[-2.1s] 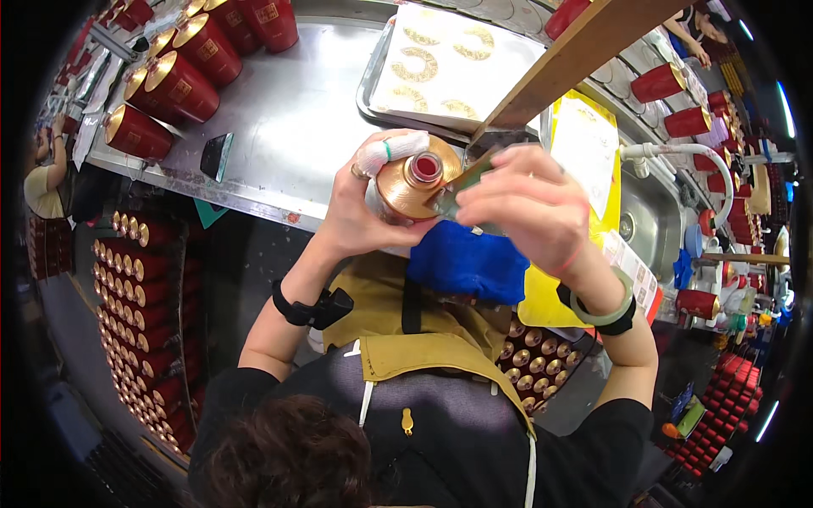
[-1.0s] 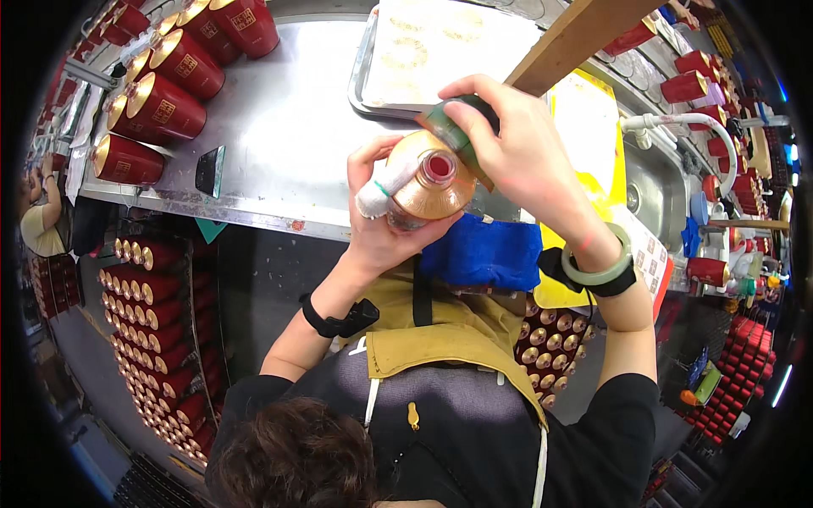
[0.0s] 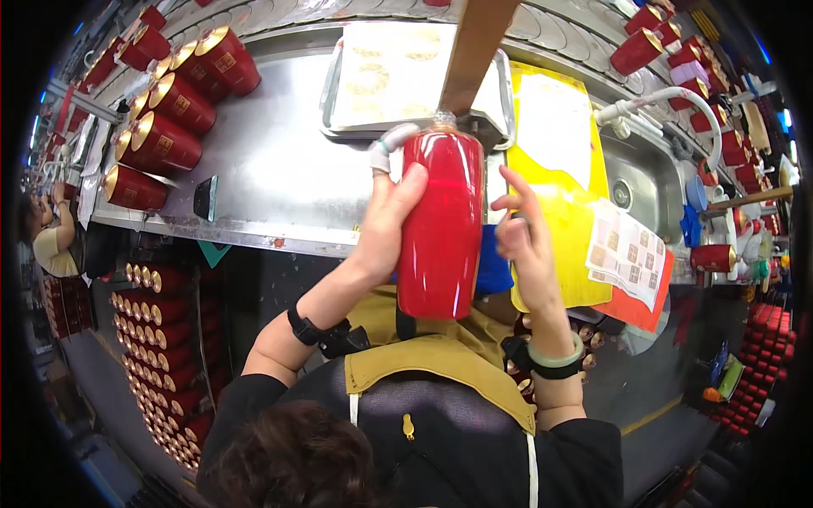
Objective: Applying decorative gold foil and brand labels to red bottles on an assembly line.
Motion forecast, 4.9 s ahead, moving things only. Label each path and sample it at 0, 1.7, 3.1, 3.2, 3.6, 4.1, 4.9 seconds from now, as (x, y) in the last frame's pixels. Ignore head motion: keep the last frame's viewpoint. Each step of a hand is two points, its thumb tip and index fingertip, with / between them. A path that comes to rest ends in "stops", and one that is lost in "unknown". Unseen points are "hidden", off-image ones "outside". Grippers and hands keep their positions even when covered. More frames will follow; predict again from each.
red bottle with gold shoulder: (441, 218) (480, 186) (446, 211) (449, 210) (450, 210) (458, 211) (466, 210)
large gold character decal: (553, 98) (553, 98) (553, 98) (553, 98) (553, 98) (579, 122) (607, 140)
left hand: (418, 168)/(411, 133) (428, 137)/(492, 135) (450, 214)/(434, 182) (449, 212)/(433, 184) (450, 211)/(436, 189) (462, 214)/(445, 183) (483, 213)/(452, 166)
right hand: (505, 215)/(500, 181) (498, 229)/(525, 162) (534, 165)/(536, 165) (531, 168)/(534, 162) (520, 164)/(525, 162) (563, 153)/(560, 138) (610, 135)/(614, 133)

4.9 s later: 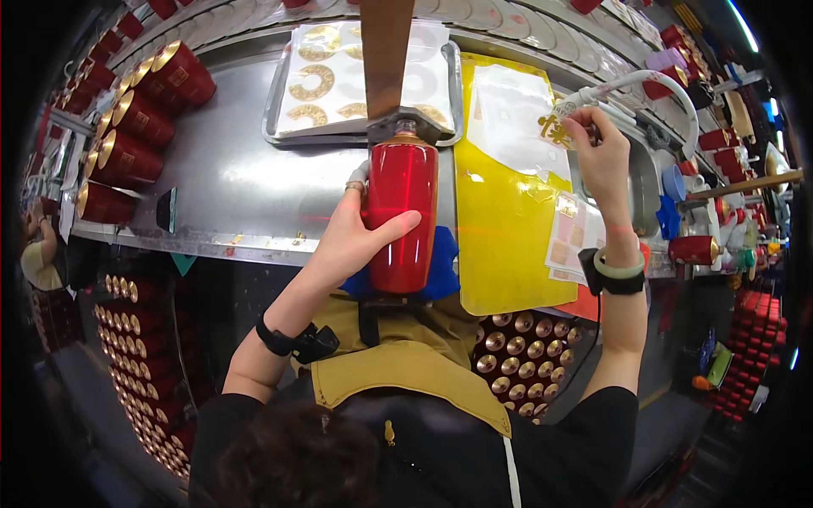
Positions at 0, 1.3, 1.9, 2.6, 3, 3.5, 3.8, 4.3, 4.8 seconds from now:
dark green squeegee: hidden hidden (587, 215) (466, 169) (465, 178) (464, 184) (465, 178) (466, 178) (465, 188)
large gold character decal: (556, 128) (594, 127) (418, 330) (398, 193) (398, 184) (393, 178) (395, 194) (394, 191) (392, 171)
left hand: (417, 215)/(389, 167) (424, 218)/(386, 162) (364, 171)/(375, 157) (416, 254)/(376, 179) (418, 266)/(378, 183) (422, 267)/(375, 179) (400, 238)/(369, 174) (417, 261)/(372, 182) (410, 266)/(372, 188)
right hand: (569, 123)/(573, 121) (600, 131)/(601, 127) (533, 190)/(531, 162) (426, 166)/(434, 145) (416, 168)/(432, 150) (416, 173)/(432, 152) (418, 164)/(433, 145) (413, 174)/(434, 147) (413, 183)/(435, 153)

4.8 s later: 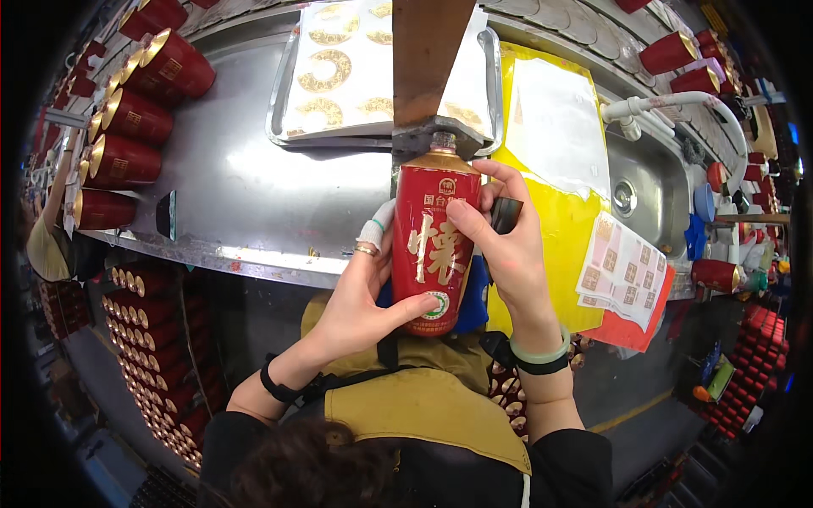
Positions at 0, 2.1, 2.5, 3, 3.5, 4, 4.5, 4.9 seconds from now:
dark green squeegee: (504, 216) (499, 199) (499, 199) (494, 228) (454, 349) stops
large gold character decal: (437, 246) (436, 228) stops
right hand: (445, 209)/(471, 169) (443, 191)/(467, 150) (444, 187)/(468, 148) (491, 201)/(492, 167) (453, 333)/(455, 311) (446, 332)/(449, 312) (443, 332)/(449, 314) (451, 331)/(454, 314)

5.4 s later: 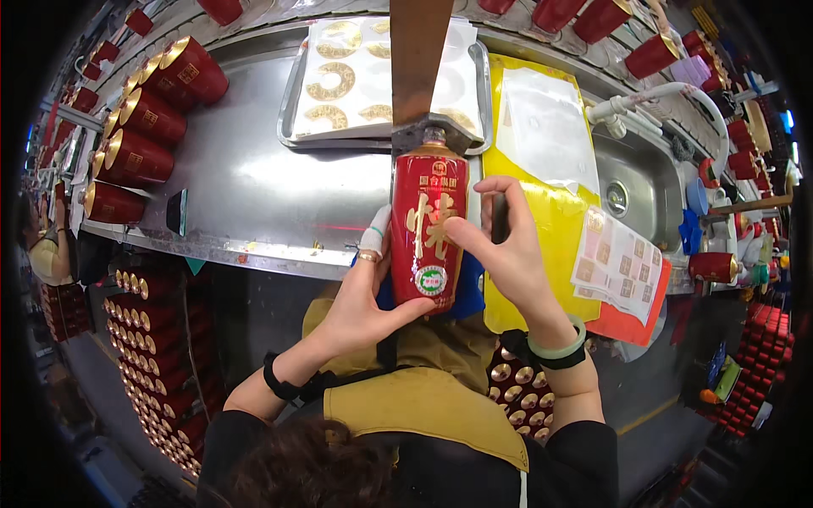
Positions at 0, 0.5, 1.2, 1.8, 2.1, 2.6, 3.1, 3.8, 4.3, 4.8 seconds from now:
dark green squeegee: (499, 218) (488, 211) (434, 194) (506, 158) (428, 309) (484, 272) (469, 290) (434, 287) (479, 259) (485, 249)
large gold character decal: (433, 229) (434, 230) (432, 236) (434, 221) (432, 218) (429, 212) (430, 207) (445, 204) (442, 215) (441, 212)
left hand: (432, 304)/(389, 208) (431, 304)/(389, 208) (429, 303)/(391, 208) (409, 267)/(392, 198) (374, 241)/(387, 200) (397, 267)/(390, 221) (414, 292)/(394, 221) (403, 286)/(391, 223) (410, 273)/(388, 209) (407, 270)/(387, 203)
right hand: (450, 225)/(476, 195) (441, 217)/(466, 195) (449, 235)/(433, 222) (513, 170)/(502, 156) (440, 330)/(423, 329) (482, 266)/(494, 251) (474, 280)/(484, 260) (443, 277)/(450, 253) (426, 274)/(461, 239) (449, 255)/(461, 229)

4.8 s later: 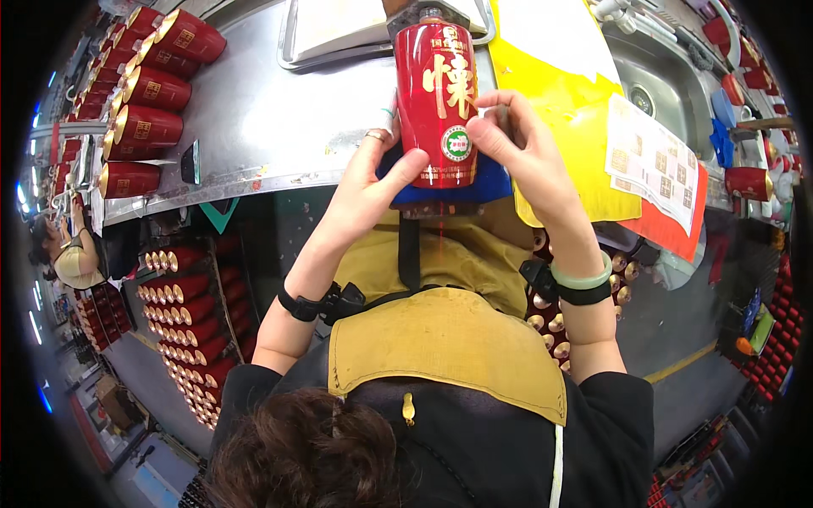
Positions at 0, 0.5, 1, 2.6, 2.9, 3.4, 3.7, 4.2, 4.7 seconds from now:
dark green squeegee: (503, 124) (495, 135) (466, 93) outside (470, 35) (414, 108) (430, 218) (437, 173) (444, 131)
large gold character decal: (451, 94) (443, 98) (442, 97) (440, 103) (444, 106) (436, 107) (429, 115) (447, 108) (457, 92)
left hand: (423, 157)/(396, 100) (432, 165)/(407, 109) (376, 120)/(415, 111) (434, 109)/(434, 40) (448, 196)/(396, 100) (436, 193)/(392, 118) (430, 188)/(394, 114) (431, 188)/(397, 111) (437, 180)/(390, 107)
right hand: (464, 129)/(475, 110) (493, 128)/(503, 105) (494, 111)/(485, 97) (512, 3)/outside (442, 155)/(429, 144) (442, 117)/(425, 111) (466, 145)/(445, 144) (440, 115)/(423, 111) (480, 161)/(457, 148)

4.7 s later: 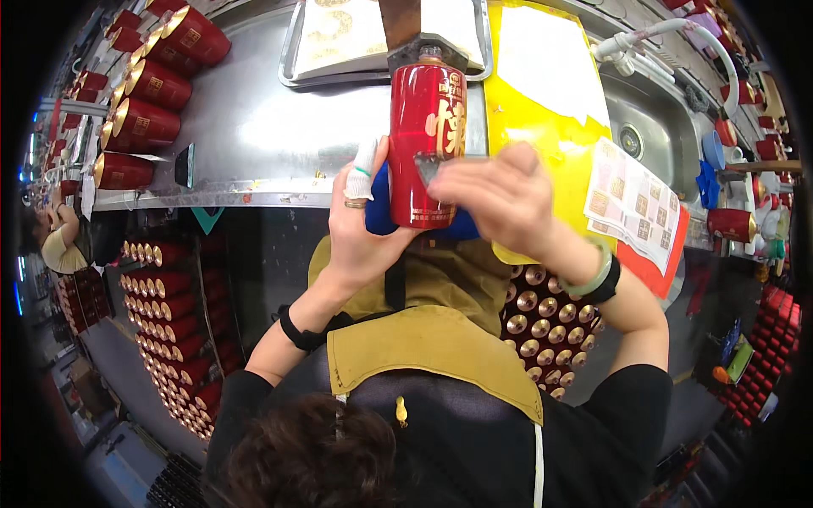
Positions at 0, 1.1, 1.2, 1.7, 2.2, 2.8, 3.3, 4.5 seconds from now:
dark green squeegee: (429, 171) (431, 270) (448, 222) (436, 53) (416, 111) hidden hidden hidden
large gold character decal: (447, 131) (418, 131) (417, 128) (421, 132) (446, 149) hidden hidden hidden
small square gold decal: hidden hidden hidden hidden hidden (612, 182) (615, 152) (622, 115)
left hand: (420, 213)/(382, 142) (408, 216)/(391, 159) (407, 217)/(388, 159) (412, 217)/(388, 146) (423, 215)/(372, 134) (425, 218)/(407, 128) (424, 220)/(401, 132) (416, 222)/(397, 138)
right hand: (461, 202)/(440, 190) (457, 264)/(447, 262) (466, 229)/(458, 224) (466, 76)/(450, 67) (450, 127)/(432, 118) (608, 164)/(619, 165) (617, 150)/(617, 147) (624, 112)/(629, 107)

